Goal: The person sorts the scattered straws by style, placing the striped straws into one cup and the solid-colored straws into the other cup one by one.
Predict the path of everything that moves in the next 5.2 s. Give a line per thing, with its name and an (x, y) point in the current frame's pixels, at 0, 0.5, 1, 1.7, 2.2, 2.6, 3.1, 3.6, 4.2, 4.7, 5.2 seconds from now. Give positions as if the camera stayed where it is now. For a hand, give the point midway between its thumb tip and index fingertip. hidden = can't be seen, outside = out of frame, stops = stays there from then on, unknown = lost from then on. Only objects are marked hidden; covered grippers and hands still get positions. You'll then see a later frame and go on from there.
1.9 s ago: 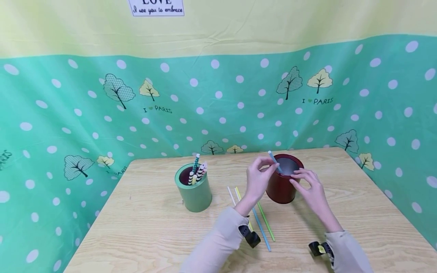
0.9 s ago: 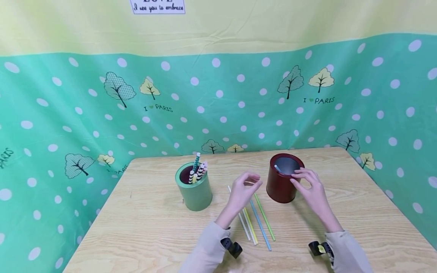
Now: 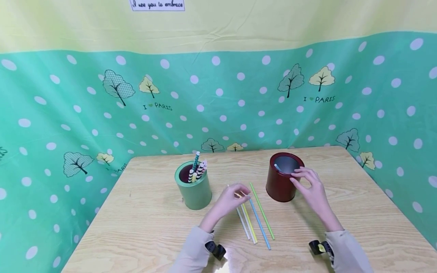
white straw: (239, 213) (239, 213) (239, 213) (239, 213) (238, 212) (237, 212) (237, 212) (238, 212) (237, 210) (239, 206) (239, 199)
left hand: (248, 197) (243, 204) (239, 209) (237, 213) (238, 215) (237, 216) (236, 217) (237, 218) (238, 215) (239, 210) (239, 202)

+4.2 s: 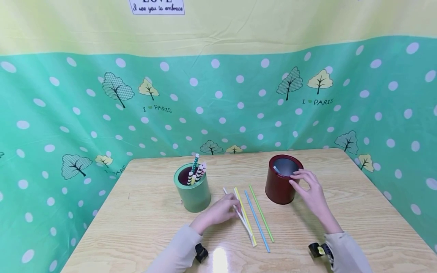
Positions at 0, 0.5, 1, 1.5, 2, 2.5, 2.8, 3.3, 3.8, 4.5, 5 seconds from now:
white straw: (237, 212) (239, 208) (239, 201) (236, 195) (234, 184) (236, 174) (239, 170) (246, 162) (252, 157) (263, 157) (267, 157)
left hand: (237, 217) (239, 213) (239, 204) (237, 195) (233, 186) (234, 177) (238, 172) (245, 165) (252, 159) (262, 159) (265, 157)

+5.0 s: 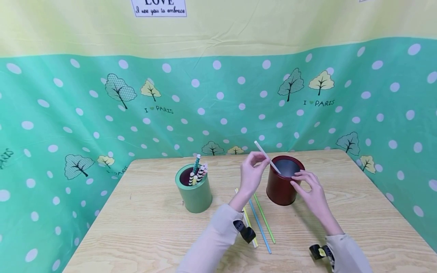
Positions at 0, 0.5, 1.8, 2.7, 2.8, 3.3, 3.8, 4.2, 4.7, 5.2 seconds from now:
white straw: (268, 158) (275, 167) stops
left hand: (267, 158) (266, 160) (252, 188) (245, 207) (245, 209) (243, 213) (243, 217) (242, 219) stops

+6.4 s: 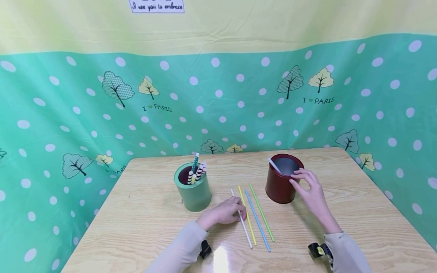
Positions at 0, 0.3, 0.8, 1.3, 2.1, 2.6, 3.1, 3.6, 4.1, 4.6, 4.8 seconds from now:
white straw: (241, 218) (242, 217) (243, 212) (245, 207) (244, 191) (247, 177) (247, 164) (248, 158) (259, 160) (266, 161) (268, 161)
left hand: (240, 222) (241, 220) (241, 215) (242, 208) (245, 193) (246, 181) (248, 169) (249, 161) (257, 160) (265, 161) (267, 161)

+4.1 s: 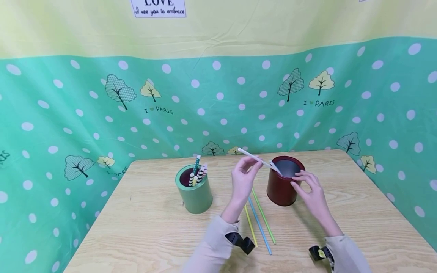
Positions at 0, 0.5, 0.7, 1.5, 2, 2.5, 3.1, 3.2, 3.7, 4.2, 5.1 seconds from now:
white straw: (260, 161) (267, 162) (269, 162) (288, 172) stops
left hand: (258, 161) (266, 163) (268, 163) (263, 171) (259, 184) (257, 199) (251, 209) (251, 210) (249, 215) (248, 219) (248, 221)

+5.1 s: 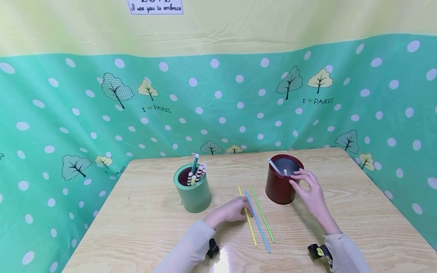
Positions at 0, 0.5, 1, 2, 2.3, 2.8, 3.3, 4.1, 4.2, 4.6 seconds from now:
yellow straw: (247, 216) (248, 216) (247, 216) (249, 213) (250, 209) (252, 205) (255, 199) (259, 182) (259, 179) (257, 169)
left hand: (247, 220) (247, 222) (246, 223) (248, 218) (249, 213) (252, 207) (255, 202) (257, 184) (258, 181) (257, 173)

